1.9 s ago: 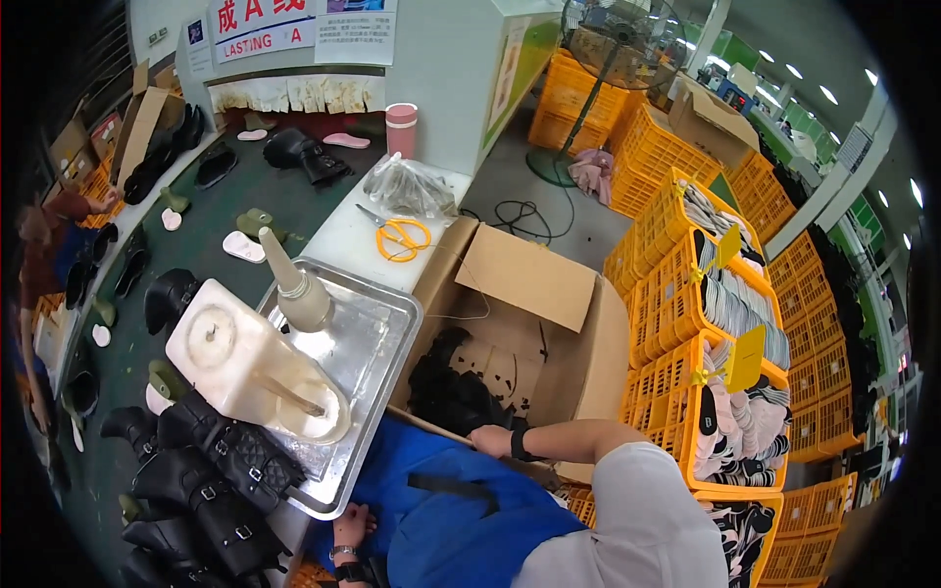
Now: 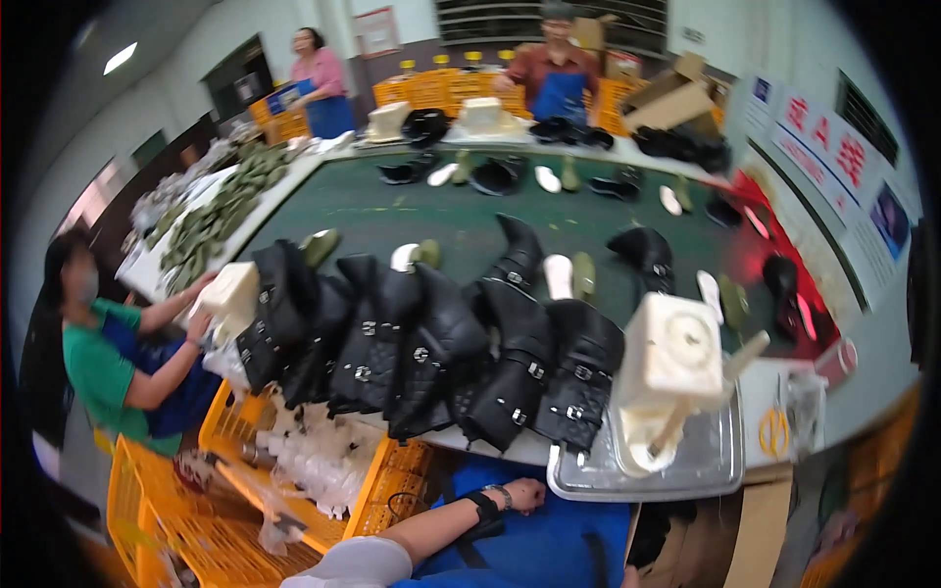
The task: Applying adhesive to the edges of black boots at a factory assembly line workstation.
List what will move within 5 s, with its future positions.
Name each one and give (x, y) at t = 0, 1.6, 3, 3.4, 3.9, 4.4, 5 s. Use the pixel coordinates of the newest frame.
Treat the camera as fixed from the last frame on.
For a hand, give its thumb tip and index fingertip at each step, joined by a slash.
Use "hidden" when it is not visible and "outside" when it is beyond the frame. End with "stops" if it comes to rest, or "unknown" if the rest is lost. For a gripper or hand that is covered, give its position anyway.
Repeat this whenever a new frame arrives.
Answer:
black buckled boot: (512, 362) (513, 361) (385, 240) stops
black buckled boot: (276, 312) (276, 312) (276, 312) (276, 312) (276, 312) (265, 286) (597, 517)
left hand: (543, 499)/(539, 503) (486, 401)/(469, 380) (329, 222)/(308, 213) (368, 192)/(363, 174) (273, 289)/(267, 230) (270, 328)/(239, 281) (530, 544)/(570, 496)
right hand: (622, 544)/(619, 547) (612, 569)/(606, 571) (625, 579)/(612, 582) outside outside (613, 579)/(613, 574) (652, 551)/(653, 538)

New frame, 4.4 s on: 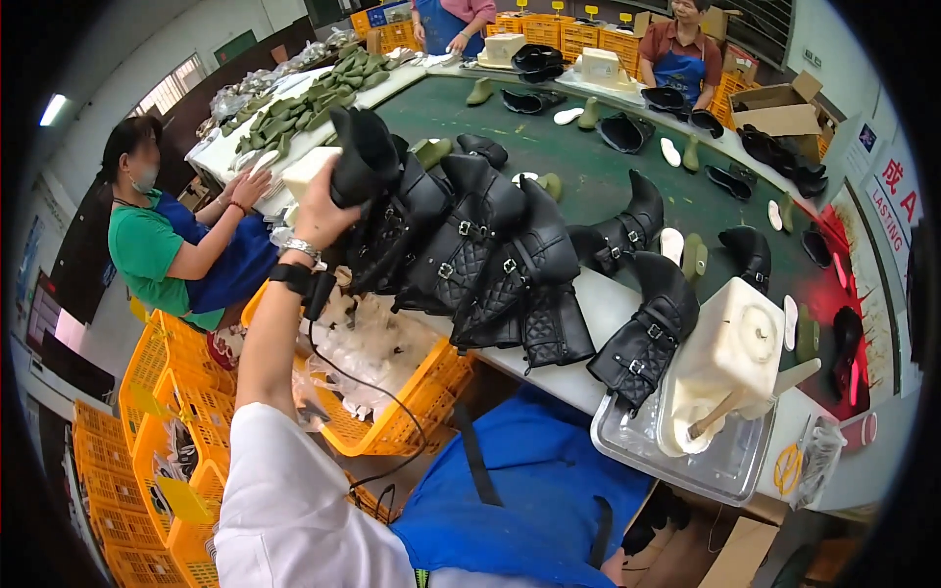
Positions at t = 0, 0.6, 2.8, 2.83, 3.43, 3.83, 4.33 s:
black buckled boot: (357, 169) (628, 487) (546, 428) (542, 431) (557, 366) (584, 388) (608, 421)
wooden-handled glue brush: (715, 416) (715, 416) (715, 416) (715, 416) (718, 409) (735, 438) (762, 441)
left hand: (357, 208)/(335, 155) (558, 494)/(616, 456) (587, 448)/(646, 419) (573, 442)/(631, 412) (510, 414)/(551, 359) (538, 421)/(582, 387) (556, 439)/(614, 418)
right hand: (594, 559)/(595, 554) (649, 543)/(653, 530) (666, 462)/(650, 450) (674, 461)/(660, 441) (707, 411)/(716, 416) (734, 430)/(732, 432) (772, 439)/(763, 433)

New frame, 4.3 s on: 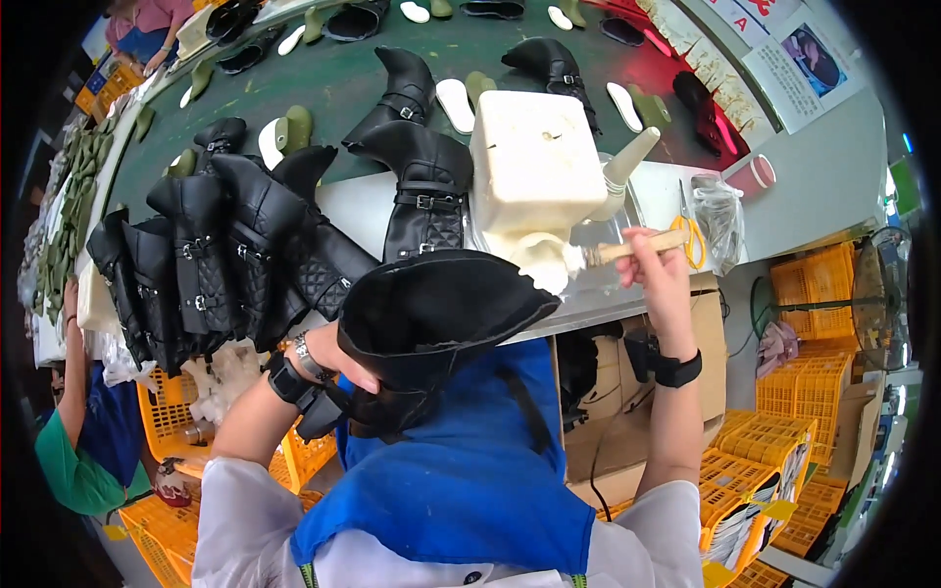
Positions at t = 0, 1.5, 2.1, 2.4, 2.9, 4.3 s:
black buckled boot: (434, 323) (444, 298) (433, 289) (419, 268) (398, 239) (350, 207)
wooden-handled glue brush: (625, 248) (557, 204) (562, 209) (547, 237) (509, 274) (575, 249)
left hand: (372, 398)/(420, 331) (407, 356)/(415, 299) (402, 350)/(406, 281) (388, 330)/(388, 262) (373, 303)/(372, 242) (351, 304)/(300, 236)
right hand: (637, 238)/(623, 235) (533, 212)/(541, 209) (549, 203)/(544, 203) (530, 233)/(528, 230) (497, 270)/(492, 271) (566, 243)/(560, 236)

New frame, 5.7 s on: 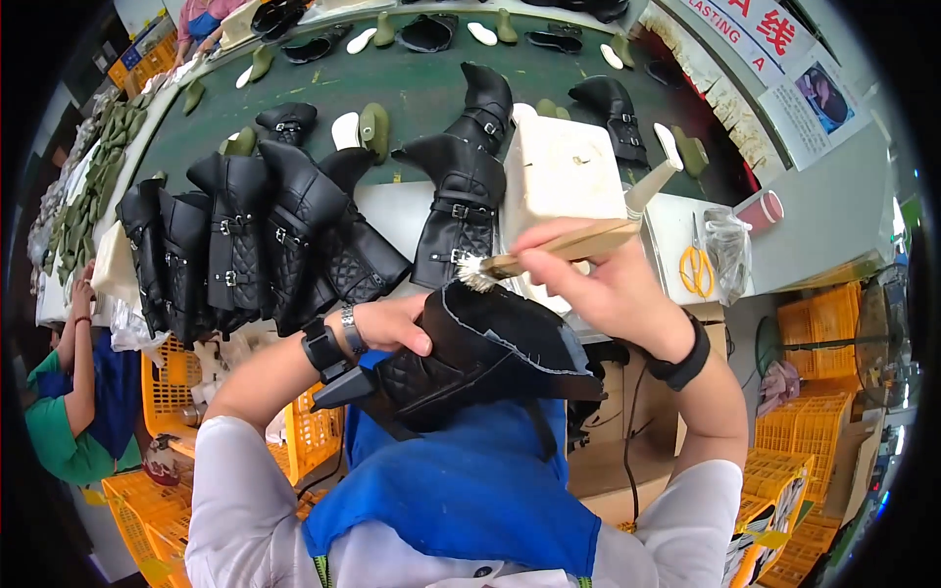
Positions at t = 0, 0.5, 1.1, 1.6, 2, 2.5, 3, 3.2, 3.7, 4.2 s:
black buckled boot: (478, 353) (472, 352) (468, 350) (468, 322) (426, 196) (439, 217) (383, 190) (404, 204) (426, 213) (448, 185)
wooden-handled glue brush: (551, 250) (582, 276) (561, 268) (621, 268) (636, 305) (536, 323) (590, 279) (576, 275) (567, 264) (567, 264)
left hand: (426, 350)/(484, 318) (423, 358)/(474, 317) (424, 364)/(474, 312) (408, 367)/(447, 303) (402, 259)/(360, 233) (416, 269)/(402, 262) (403, 277)/(345, 210) (415, 292)/(360, 218) (441, 274)/(400, 216) (406, 292)/(384, 239)
right hand: (536, 253)/(529, 251) (559, 288)/(559, 285) (538, 274)/(539, 276) (611, 267)/(606, 271) (644, 295)/(625, 293) (512, 324)/(505, 312) (584, 274)/(587, 277) (567, 284)/(575, 285) (451, 365)/(485, 283) (456, 309)/(483, 246)

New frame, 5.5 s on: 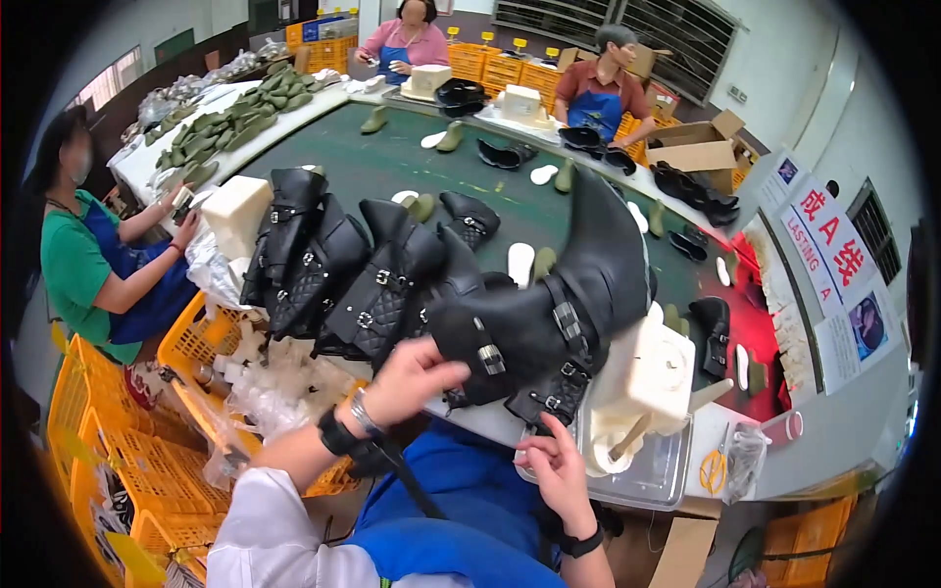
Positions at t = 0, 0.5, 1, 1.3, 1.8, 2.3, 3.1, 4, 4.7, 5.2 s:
black buckled boot: (547, 316) (355, 137) (333, 176) stops
black buckled boot: (450, 279) (450, 279) (450, 279) (450, 279) (450, 279) (450, 279) (450, 279) (490, 312) (556, 415) (554, 431)
left hand: (461, 368)/(470, 356) (339, 135)/(334, 135) (322, 123)/(305, 125) (318, 128)/(319, 118) (493, 523)/(508, 513) (483, 436)/(500, 415) (407, 316)/(371, 261) (465, 406)/(463, 336) (510, 471)/(536, 394) (505, 468)/(538, 414)
right hand: (531, 453)/(544, 417) (550, 485)/(553, 465) (534, 475)/(535, 458) (537, 483)/(537, 466) (543, 530)/(547, 517) (549, 546)/(550, 545) (550, 542)/(550, 544) (556, 525)/(555, 517) (556, 461)/(563, 428) (616, 439)/(603, 436)

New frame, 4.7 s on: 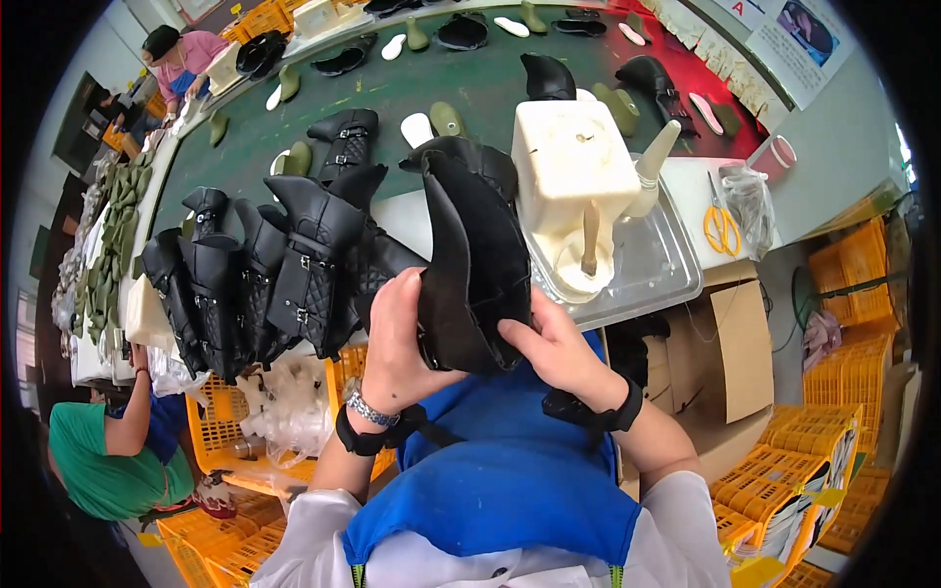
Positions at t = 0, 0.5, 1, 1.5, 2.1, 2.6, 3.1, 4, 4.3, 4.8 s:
black buckled boot: (470, 272) (475, 292) (377, 257) (422, 294) (503, 320) (494, 324) (495, 322) (498, 294) (500, 318) (486, 321)
wooden-handled glue brush: (590, 238) (590, 238) (585, 234) (627, 243) (649, 218) (636, 243) (637, 233) (630, 212) (618, 197) (614, 182)
left hand: (468, 360)/(413, 270) (459, 361)/(434, 288) (377, 339)/(375, 270) (374, 315)/(417, 284) (420, 350)/(485, 320) (427, 364)/(469, 331) (444, 363)/(477, 291) (451, 357)/(460, 278) (435, 378)/(449, 293) (426, 373)/(441, 299)
right hand: (502, 324)/(488, 281) (560, 257)/(545, 262) (588, 245)/(599, 227) (622, 236)/(625, 235) (659, 211)/(643, 212) (615, 249)/(615, 235) (613, 231)/(615, 223) (622, 196)/(615, 206) (607, 183)/(603, 191) (608, 168)/(600, 180)

